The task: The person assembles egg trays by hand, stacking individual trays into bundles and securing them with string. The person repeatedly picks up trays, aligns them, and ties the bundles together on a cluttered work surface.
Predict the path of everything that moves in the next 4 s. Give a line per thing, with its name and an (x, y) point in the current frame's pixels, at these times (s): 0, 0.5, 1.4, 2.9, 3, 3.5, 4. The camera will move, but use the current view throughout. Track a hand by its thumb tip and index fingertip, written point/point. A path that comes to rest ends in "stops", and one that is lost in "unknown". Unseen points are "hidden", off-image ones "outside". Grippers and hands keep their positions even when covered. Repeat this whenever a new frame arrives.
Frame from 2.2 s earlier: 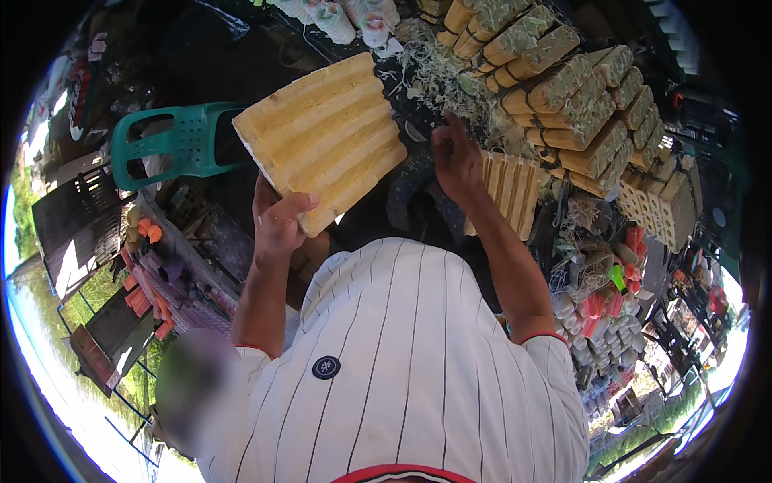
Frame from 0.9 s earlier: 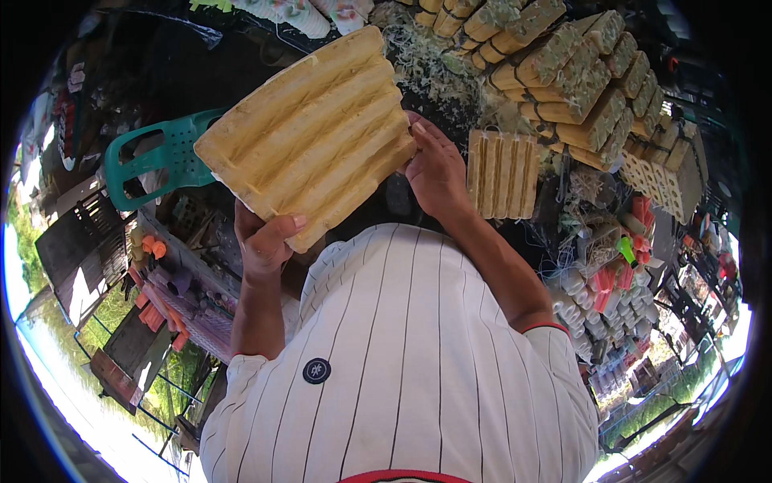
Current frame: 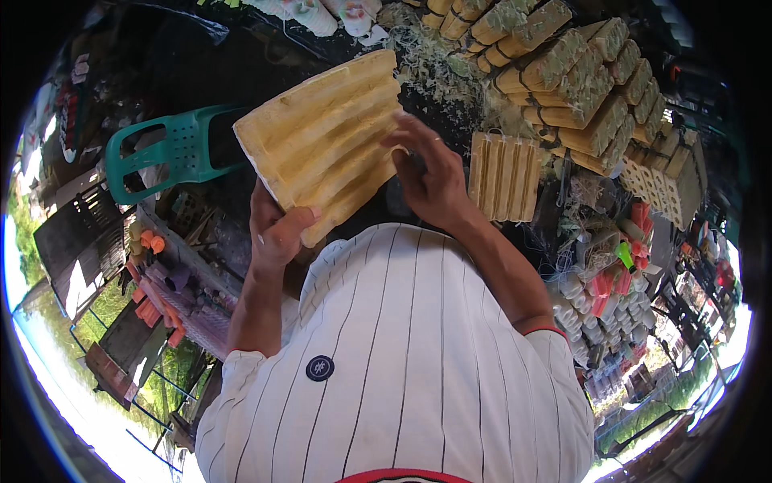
yellow grooved mold half: (321, 142) (336, 153) (355, 126) (500, 184) (500, 180) (500, 177) (477, 199)
left hand: (311, 216)/(300, 149) (307, 223)/(309, 153) (316, 213)/(310, 147) (476, 192)/(462, 191) (482, 188)/(466, 187) (481, 184)/(470, 178) (453, 221)/(448, 181)
right hand: (400, 158)/(397, 113) (374, 90)/(376, 41) (280, 219)/(248, 163) (526, 175)/(535, 173) (526, 168)/(535, 166) (521, 170)/(535, 166) (506, 199)/(502, 173)

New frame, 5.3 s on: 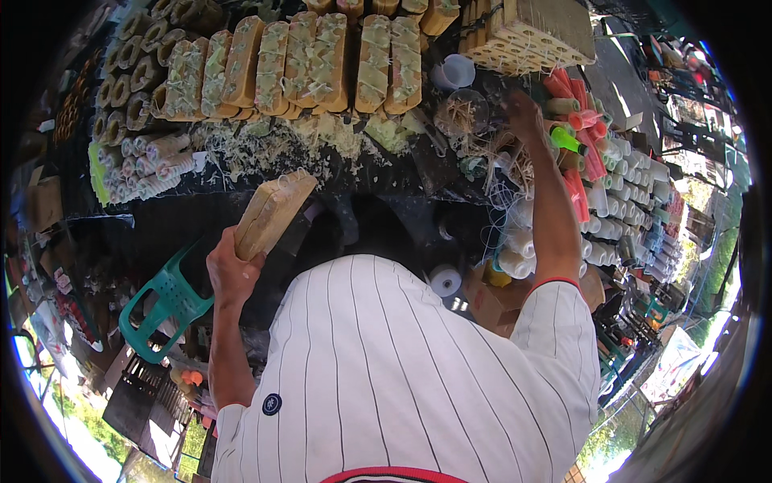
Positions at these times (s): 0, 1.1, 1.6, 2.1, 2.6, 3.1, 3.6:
yellow grooved mold half: (279, 217) (282, 176) (319, 172) (314, 167) (341, 162) (239, 209) (246, 221)
yellow grooved mold half: (264, 209) (252, 182) (304, 168) (282, 165) (311, 163) (277, 215) (239, 289)
black rubber strap: hidden hidden (370, 155) (343, 151) (327, 160) (244, 188) (223, 182)
left hand: (258, 254)/(243, 230) (252, 198)/(252, 167) (284, 190)/(290, 160) (289, 183)/(294, 157) (294, 182)/(299, 155) (219, 233)/(216, 199) (211, 233)/(213, 212)
right hand: (501, 103)/(506, 98) (359, 137)/(352, 153) (369, 140)/(371, 148) (339, 153)/(348, 147) (335, 202)/(353, 200) (265, 215)/(261, 196) (256, 183)/(243, 203)

